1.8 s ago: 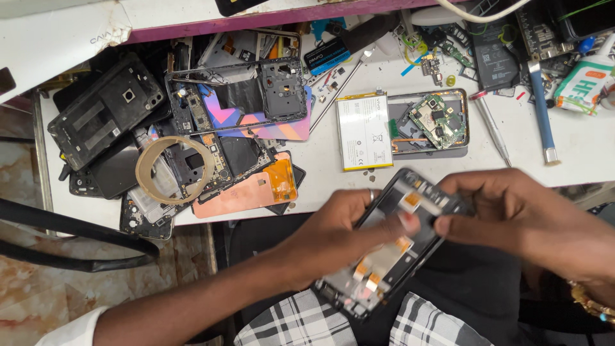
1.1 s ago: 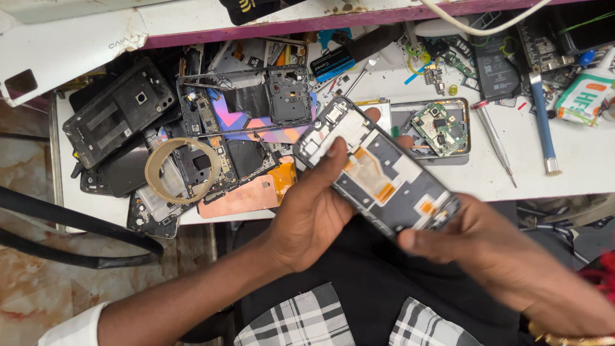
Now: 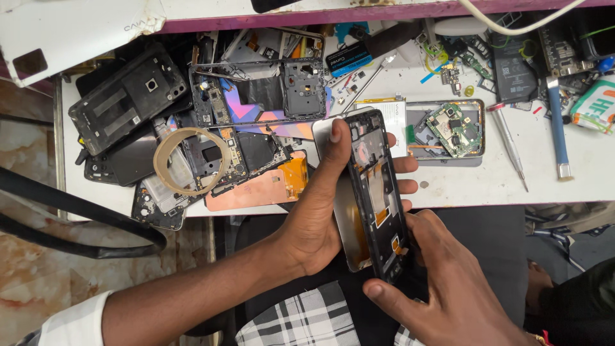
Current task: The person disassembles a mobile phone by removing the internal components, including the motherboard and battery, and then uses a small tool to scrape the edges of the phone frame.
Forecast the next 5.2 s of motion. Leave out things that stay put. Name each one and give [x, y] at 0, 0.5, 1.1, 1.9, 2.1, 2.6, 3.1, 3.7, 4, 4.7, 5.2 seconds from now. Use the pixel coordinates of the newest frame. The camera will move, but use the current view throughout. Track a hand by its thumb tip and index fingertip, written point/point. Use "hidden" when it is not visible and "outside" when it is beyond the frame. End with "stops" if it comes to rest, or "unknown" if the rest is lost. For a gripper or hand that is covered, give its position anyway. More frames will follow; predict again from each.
black phone frame: [373, 195] [382, 190] [397, 190] [402, 183] [403, 185] [394, 191] [401, 216] [408, 239] [401, 222] [395, 197] [438, 159]
phone display panel with orange flex cable: [342, 197] [345, 196] [352, 184] [348, 177] [348, 179] [366, 185] [368, 201] [382, 216] [367, 201] [368, 186] [369, 186]
left hand: [328, 129]/[391, 143] [343, 135]/[379, 141] [379, 151]/[372, 156] [388, 154]/[347, 134] [387, 157]/[352, 130] [370, 165]/[399, 154] [388, 180]/[413, 179] [410, 213]/[418, 208] [397, 185]/[417, 193] [390, 181]/[404, 162] [385, 169]/[394, 160]
right hand: [369, 281]/[387, 231] [390, 275]/[398, 207] [441, 261]/[391, 240] [393, 269]/[395, 224] [391, 271]/[400, 223] [376, 286]/[389, 218] [431, 240]/[452, 184] [437, 236]/[448, 226] [435, 253]/[443, 246] [397, 269]/[419, 183] [418, 246]/[427, 199]

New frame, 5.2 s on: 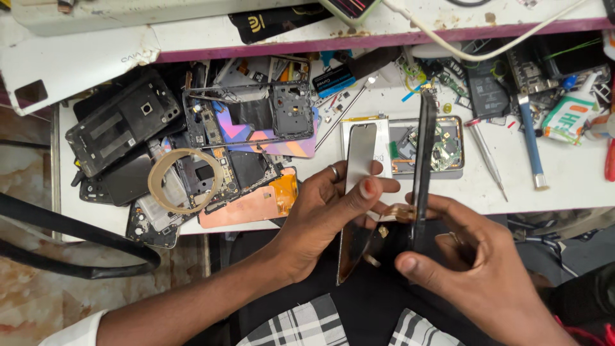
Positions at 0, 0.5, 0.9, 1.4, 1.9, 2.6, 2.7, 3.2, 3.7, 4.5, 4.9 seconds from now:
black phone frame: [422, 173] [477, 143] [480, 142] [475, 227] [448, 220] [548, 159] [544, 158] [459, 174] [378, 238] [371, 239] [373, 243]
phone display panel with orange flex cable: [357, 202] [349, 197] [353, 200] [348, 189] [357, 198] [358, 165] [364, 155] [390, 113] stops
small metal scraper blade: hidden hidden hidden hidden hidden hidden hidden hidden hidden [472, 175] [456, 172]
left hand: [370, 186]/[381, 176] [328, 142]/[378, 170] [331, 147]/[389, 177] [331, 139]/[390, 170] [351, 157]/[396, 172] [329, 144]/[358, 142] [328, 146]/[359, 131] [352, 165]/[361, 151] [324, 159]/[420, 191] [318, 149]/[417, 192] [324, 155]/[421, 198]
right hand: [407, 257]/[414, 211] [466, 215]/[486, 178] [474, 204]/[544, 149] [591, 286]/[447, 250] [478, 304]/[420, 249] [495, 226]/[480, 181] [492, 227]/[479, 179] [434, 227]/[433, 211] [397, 281]/[389, 259] [477, 187]/[471, 155] [474, 183]/[464, 176]

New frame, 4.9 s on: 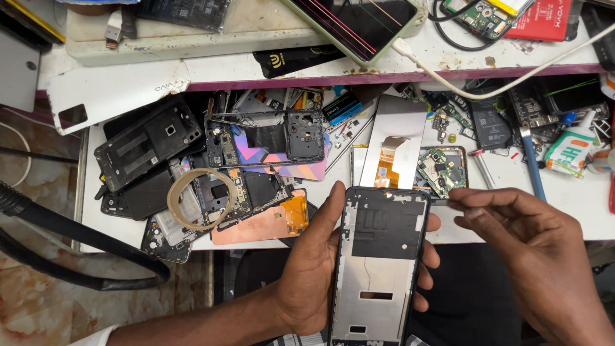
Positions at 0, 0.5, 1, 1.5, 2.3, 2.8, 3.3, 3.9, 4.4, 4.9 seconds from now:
black phone frame: [379, 269] [393, 279] [403, 289] [404, 291] [410, 296] [410, 300] [413, 300] [419, 305] [420, 305] [416, 314]
small metal scraper blade: [457, 204] [437, 241] [422, 257] [420, 260] [430, 250] [426, 263] [433, 256] [434, 263] [433, 260] [427, 269]
left hand: [334, 185]/[424, 228] [371, 218]/[419, 245] [394, 251]/[429, 243] [398, 258]/[425, 236] [405, 269]/[420, 237] [409, 269]/[421, 245] [408, 271]/[431, 249] [406, 274]/[428, 255] [403, 269]/[430, 259] [409, 262]/[430, 269]
right hand: [475, 215]/[466, 208] [447, 253]/[443, 238] [436, 262]/[435, 255] [432, 265]/[428, 254] [439, 262]/[440, 240] [432, 277]/[442, 250] [438, 268]/[441, 251] [440, 285]/[442, 265] [440, 280]/[447, 257] [436, 285]/[436, 267]

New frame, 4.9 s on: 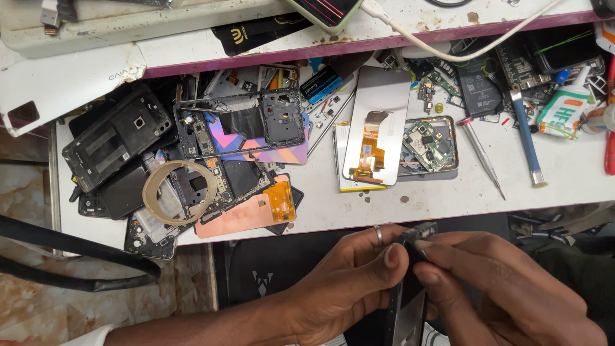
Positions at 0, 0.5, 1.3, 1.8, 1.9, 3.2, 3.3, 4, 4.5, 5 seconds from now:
black phone frame: [408, 298] [405, 308] [392, 312] [383, 296] [381, 295] [390, 268] [389, 270] [392, 276] [389, 286] [390, 282]
small metal scraper blade: [419, 250] [415, 267] [441, 245] [454, 234] [451, 235] [404, 183] [403, 183] [408, 189] [399, 210] [413, 199]
left hand: [397, 246]/[422, 248] [390, 235]/[429, 269] [385, 229]/[429, 263] [375, 212]/[428, 266] [373, 209]/[423, 265] [364, 174]/[427, 207] [363, 175]/[426, 206] [369, 186]/[436, 208] [373, 196]/[430, 199] [375, 190]/[429, 230]
right hand: [429, 265]/[429, 247] [436, 304]/[426, 262] [406, 309]/[386, 286] [472, 243]/[466, 216] [470, 235]/[453, 205] [411, 196]/[412, 179] [410, 199]/[411, 180] [412, 202]/[418, 181] [399, 218]/[408, 203] [416, 209]/[421, 191]

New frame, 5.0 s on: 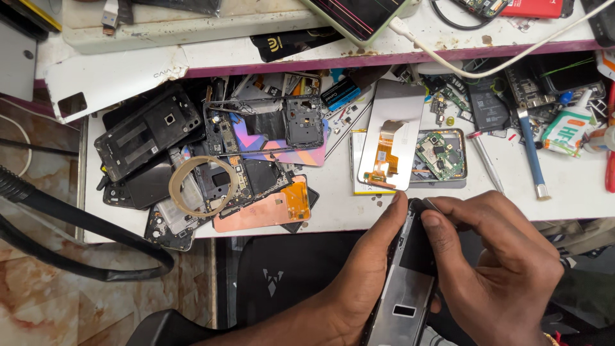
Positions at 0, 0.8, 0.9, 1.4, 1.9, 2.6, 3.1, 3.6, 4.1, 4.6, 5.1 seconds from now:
black phone frame: [406, 284] [403, 284] [404, 286] [415, 287] [415, 293] [409, 296] [410, 297] [410, 295] [402, 278] [390, 268] [379, 246]
small metal scraper blade: [430, 206] [419, 213] [419, 216] [456, 207] [438, 213] [421, 228] [435, 222] [422, 233] [395, 260] [375, 285] [355, 309]
left hand: [394, 196]/[443, 236] [394, 196]/[448, 211] [395, 201]/[449, 214] [392, 190]/[456, 229] [397, 195]/[458, 231] [403, 198]/[468, 213] [405, 201]/[464, 226] [399, 198]/[470, 215] [384, 175]/[455, 191] [360, 171]/[424, 182] [344, 154]/[406, 161]
right hand: [432, 215]/[438, 199] [423, 222]/[428, 207] [423, 224]/[428, 210] [462, 216]/[464, 205] [446, 223]/[448, 203] [426, 234]/[433, 219] [435, 230]/[445, 217] [429, 241]/[436, 229] [403, 266]/[406, 258] [373, 297]/[378, 283] [360, 311]/[365, 295]

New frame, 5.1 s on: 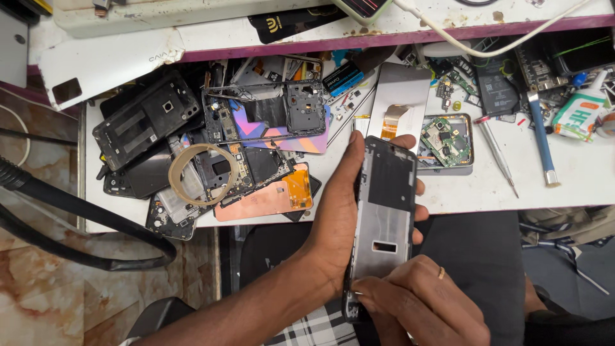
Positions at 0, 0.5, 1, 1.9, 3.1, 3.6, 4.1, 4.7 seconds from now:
black phone frame: [383, 231] [376, 218] [381, 229] [376, 236] [411, 253] [418, 254] [428, 260] [449, 259]
small metal scraper blade: [358, 293] [359, 296] [372, 318] hidden [504, 174] [496, 179] [492, 180] [489, 182]
left hand: [349, 134]/[414, 143] [344, 129]/[398, 146] [362, 139]/[414, 163] [372, 135]/[430, 166] [390, 144]/[453, 196] [402, 153]/[458, 189] [404, 156]/[470, 189] [446, 185]/[480, 193]
right hand: [363, 296]/[369, 280] [363, 296]/[363, 285] [387, 326]/[369, 315] [413, 332]/[392, 310] [501, 180]/[504, 167] [490, 187]/[501, 165] [491, 191]/[499, 168] [492, 195]/[507, 176]

